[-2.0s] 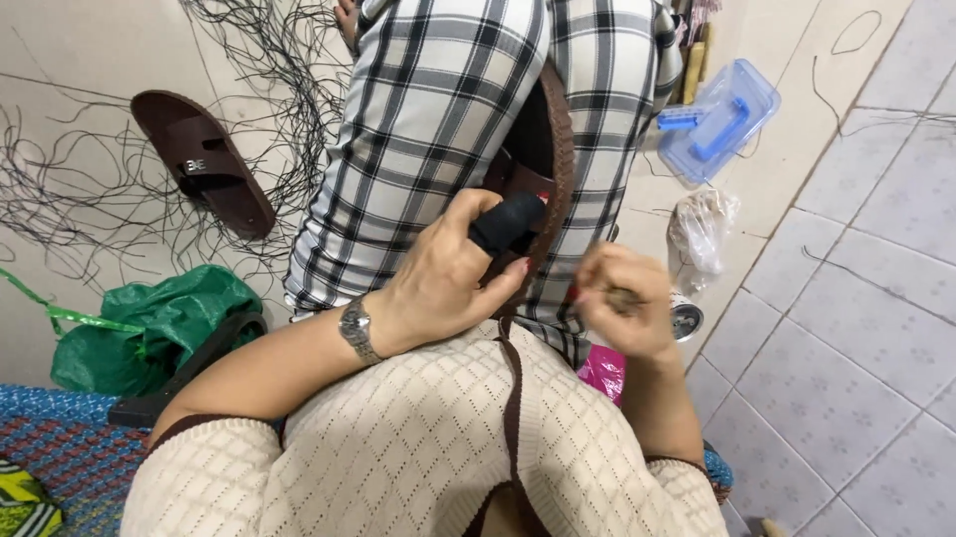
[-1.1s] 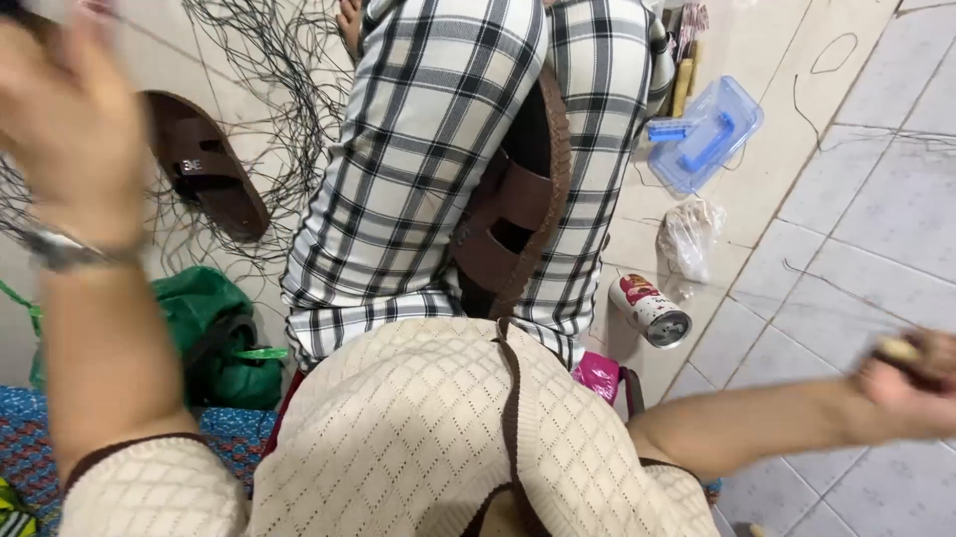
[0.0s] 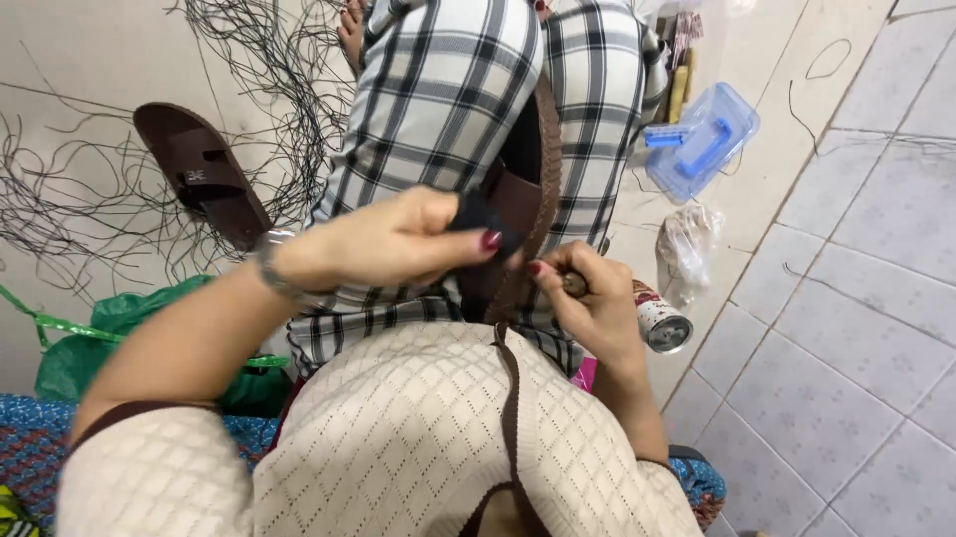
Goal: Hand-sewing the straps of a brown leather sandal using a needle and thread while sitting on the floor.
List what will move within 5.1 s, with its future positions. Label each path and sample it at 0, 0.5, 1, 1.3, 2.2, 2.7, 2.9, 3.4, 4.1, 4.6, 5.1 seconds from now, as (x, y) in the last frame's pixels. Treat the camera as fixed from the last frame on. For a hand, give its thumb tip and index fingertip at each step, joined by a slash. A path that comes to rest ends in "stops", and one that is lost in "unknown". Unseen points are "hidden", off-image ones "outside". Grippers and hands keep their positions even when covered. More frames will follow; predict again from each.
brown leather sandal: (520, 198) (520, 198) (520, 198) (526, 198) (523, 221) (531, 204) (534, 197) (538, 192) (521, 190) stops
wooden-handled sewing awl: (574, 282) (581, 271) (589, 259) (590, 271) (573, 266) (562, 268) (567, 260) (563, 259) (573, 257) (559, 255) (555, 251)
black sewing thread: (529, 263) (508, 314) (451, 223) hidden hidden hidden hidden hidden hidden hidden hidden
left hand: (481, 246)/(480, 274) (486, 262)/(493, 302) (109, 40)/(50, 2) (517, 213)/(479, 172) (535, 192)/(534, 160) (510, 260)/(488, 259) (502, 280)/(492, 278) (518, 260)/(493, 260) (485, 256)/(458, 247) (497, 271)/(508, 258) (497, 254)/(490, 256)
right hand: (535, 273)/(540, 271) (505, 353)/(495, 351) (576, 268)/(547, 228) (595, 291)/(548, 233) (576, 283)/(552, 241) (574, 276)/(567, 248) (575, 279)/(565, 241) (565, 262)/(566, 247) (527, 264)/(524, 242) (558, 255)/(557, 242) (554, 253)/(553, 243)

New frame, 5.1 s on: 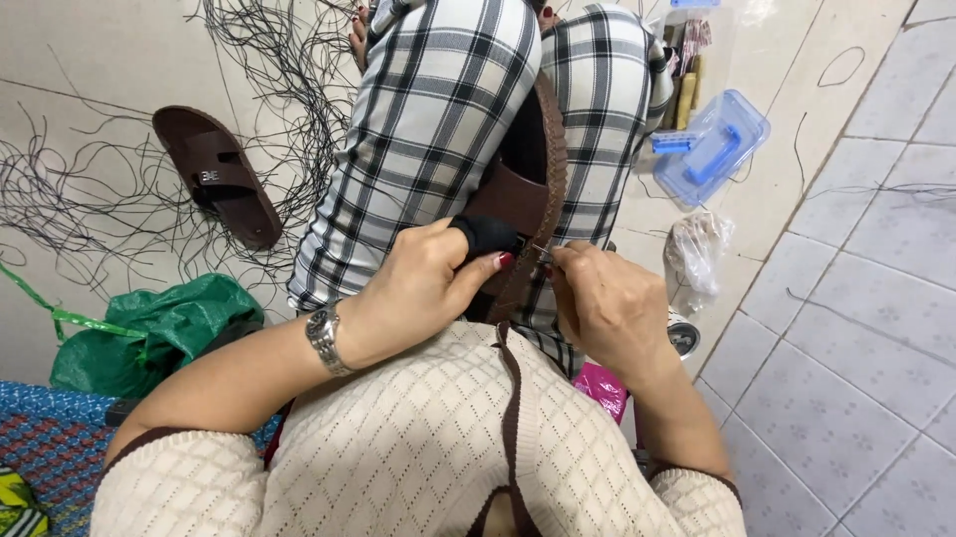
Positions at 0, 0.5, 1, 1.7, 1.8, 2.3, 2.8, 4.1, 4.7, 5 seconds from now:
brown leather sandal: (518, 197) (514, 199) (522, 200) (521, 183) (525, 183) (520, 207) (520, 207) (520, 207) (520, 207) (535, 236)
wooden-handled sewing awl: (557, 258) (578, 282) (600, 306) (638, 272) (632, 275) (577, 310) (938, 372) (584, 344) (599, 272) (601, 291)
black sewing thread: hidden hidden hidden hidden hidden (508, 285) (643, 269) (423, 205) (497, 242) hidden
left hand: (498, 259)/(492, 261) (497, 264)/(474, 280) (501, 280)/(522, 242) (506, 226)/(489, 243) (505, 224)/(491, 243) (456, 319)/(460, 309) (86, 32)/(66, 66) (189, 179)/(196, 199) (481, 191)/(439, 156) (558, 208)/(547, 179)
right hand: (556, 260)/(555, 250) (556, 268)/(536, 249) (558, 312)/(566, 282) (587, 260)/(618, 286) (584, 265)/(615, 290) (525, 294)/(520, 282) outside (586, 350)/(557, 321) (587, 285)/(555, 241) (603, 308)/(574, 237)

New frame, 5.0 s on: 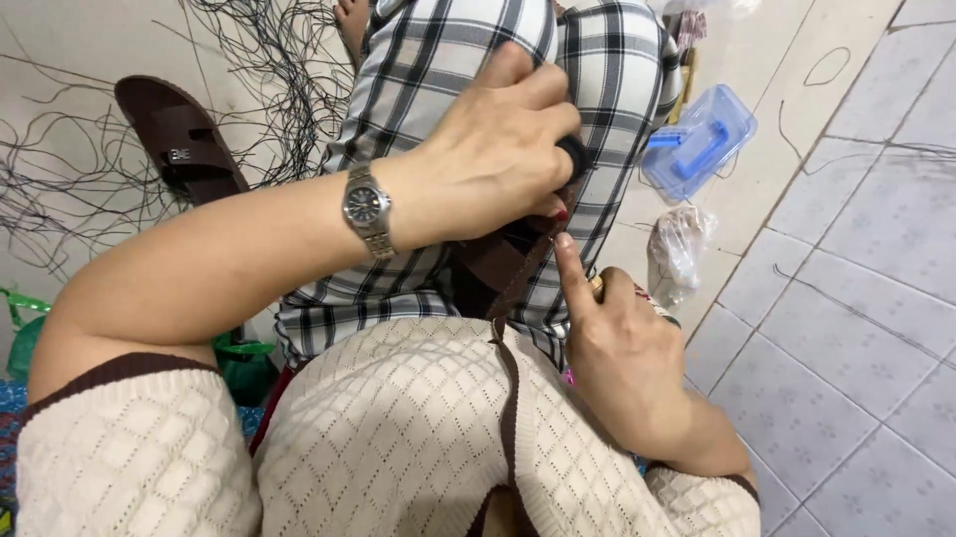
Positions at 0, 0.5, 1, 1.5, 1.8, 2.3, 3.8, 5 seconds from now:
brown leather sandal: (530, 227) (526, 223) (517, 217) (525, 199) (527, 202) (526, 197) (524, 190) (538, 183)
wooden-handled sewing awl: (595, 283) (592, 272) (577, 267) (557, 259) (560, 257) (554, 248) (607, 290) (635, 274)
black sewing thread: hidden hidden hidden hidden hidden hidden (544, 264) (568, 255)
left hand: (555, 199)/(545, 169) (553, 202)/(539, 168) (545, 193)/(540, 164) (509, 263)/(488, 257) (504, 255)/(478, 251) (504, 290)/(502, 273) (522, 250)/(503, 250) (516, 254)/(501, 249)
right hand: (596, 301)/(570, 228) (601, 293)/(569, 246) (573, 276)/(554, 234) (561, 273)/(556, 239) (568, 271)/(562, 241) (568, 273)/(559, 233) (559, 282)/(560, 278) (596, 279)/(595, 283)

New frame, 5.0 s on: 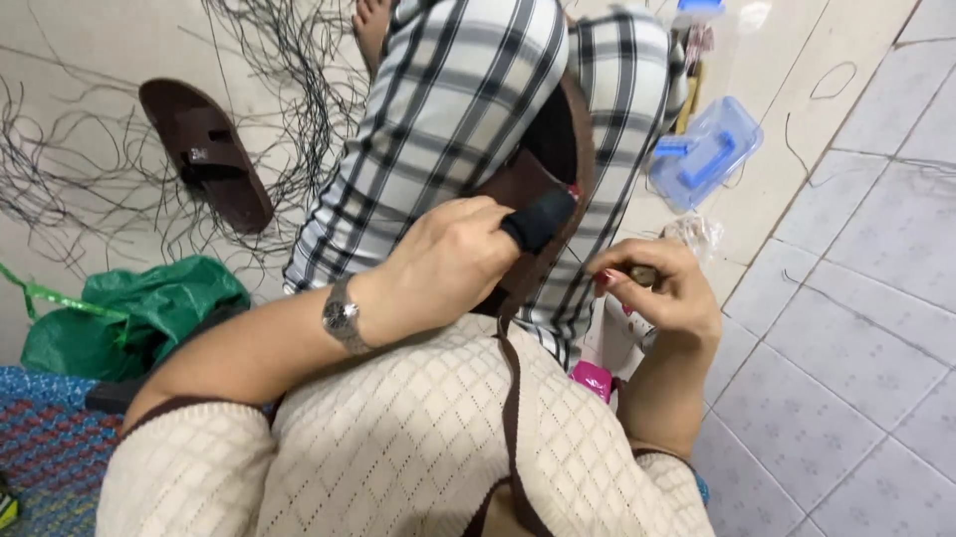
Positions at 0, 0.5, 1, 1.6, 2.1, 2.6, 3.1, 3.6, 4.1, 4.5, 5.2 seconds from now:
brown leather sandal: (545, 182) (533, 201) (533, 201) (533, 201) (546, 198) (542, 188) (557, 184) (551, 176) (549, 203) (553, 214) (554, 204)
wooden-handled sewing awl: (642, 274) (735, 300) (777, 271) (599, 271) (608, 281) (590, 291) (574, 300) (559, 290) (570, 314) (637, 288) (647, 238)
black sewing thread: (575, 255) (614, 248) (647, 243) (554, 228) (491, 209) (457, 208) (433, 208) (415, 208) hidden hidden hidden
left hand: (522, 252)/(507, 247) (438, 180)/(436, 176) (426, 204)/(456, 177) (539, 131)/(571, 146) (273, 151)/(245, 179) (499, 236)/(505, 205) (527, 234)/(537, 217) outside (494, 270)/(477, 202) (508, 284)/(544, 175) (520, 274)/(551, 169)
right hand: (603, 279)/(601, 283) (723, 275)/(725, 259) (796, 254)/(820, 232) (561, 246)/(556, 260) (564, 254)/(588, 218) (515, 262)/(542, 218) (546, 278)/(585, 211) (545, 258)/(575, 209) (537, 286)/(577, 230) (624, 283)/(626, 233) (629, 244)/(594, 212)

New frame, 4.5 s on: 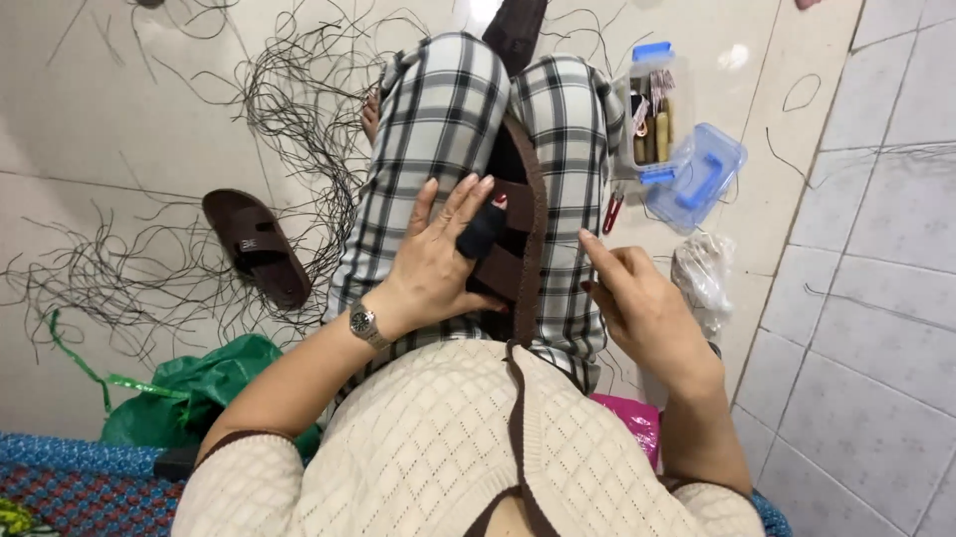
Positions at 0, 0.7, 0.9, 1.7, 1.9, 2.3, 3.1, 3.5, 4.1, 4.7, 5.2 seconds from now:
brown leather sandal: (512, 231) (512, 224) (511, 230) (492, 240) stops
wooden-handled sewing awl: (595, 280) (587, 233) (577, 242) (539, 260) (540, 252) (581, 269) (681, 303) (589, 268) (571, 266) (737, 258) (595, 245)
black sewing thread: hidden hidden hidden hidden (453, 299) (462, 314) (607, 251) (547, 248) (421, 277) (617, 237) (534, 245)
left hand: (496, 307)/(501, 201) (505, 295)/(504, 195) (508, 292)/(507, 196) (474, 291)/(441, 235) (426, 334)/(429, 314) (460, 336)/(463, 313) (454, 290)/(455, 279) (384, 300)/(375, 279) (376, 295)/(367, 278) (429, 302)/(416, 291) (429, 301)/(389, 318)
right hand: (592, 284)/(578, 237) (581, 244)/(544, 223) (585, 255)/(541, 222) (550, 258)/(536, 242) (561, 252)/(544, 245) (465, 329)/(463, 323) (665, 295)/(654, 263) (557, 240)/(552, 239) (587, 252)/(565, 242) (735, 240)/(746, 219) (565, 242)/(566, 251)

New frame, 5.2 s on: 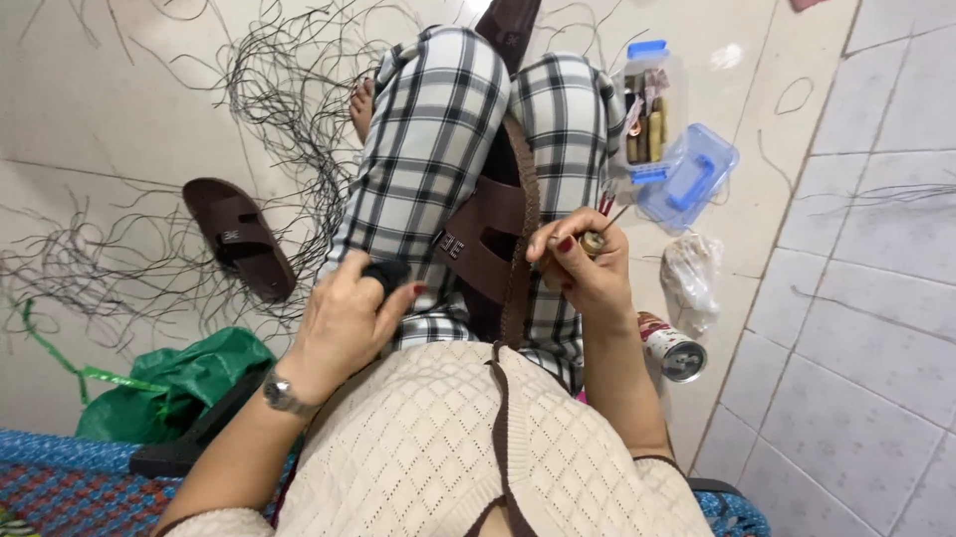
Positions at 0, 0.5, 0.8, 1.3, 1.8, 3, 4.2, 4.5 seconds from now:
brown leather sandal: (494, 234) (494, 234) (492, 225) (496, 228) (497, 232) (474, 226) stops
wooden-handled sewing awl: (593, 240) (617, 242) (565, 244) (572, 247) (558, 244) (533, 240) (544, 218) (536, 227)
black sewing thread: (530, 239) (554, 233) hidden hidden hidden (423, 296) (467, 270) (502, 243)
left hand: (422, 294)/(380, 311) (282, 245)/(249, 250) (491, 322)/(474, 205) (499, 312)/(493, 192) (501, 309)/(491, 212) (400, 319)/(399, 310) (450, 294)/(451, 287) (483, 267)/(474, 259)
right hand: (563, 237)/(563, 245) (585, 229)/(590, 223) (570, 257)/(539, 219) (575, 260)/(535, 214) (566, 251)/(533, 232) (537, 247)/(528, 223) (542, 231)/(542, 209) (545, 229)/(545, 226)

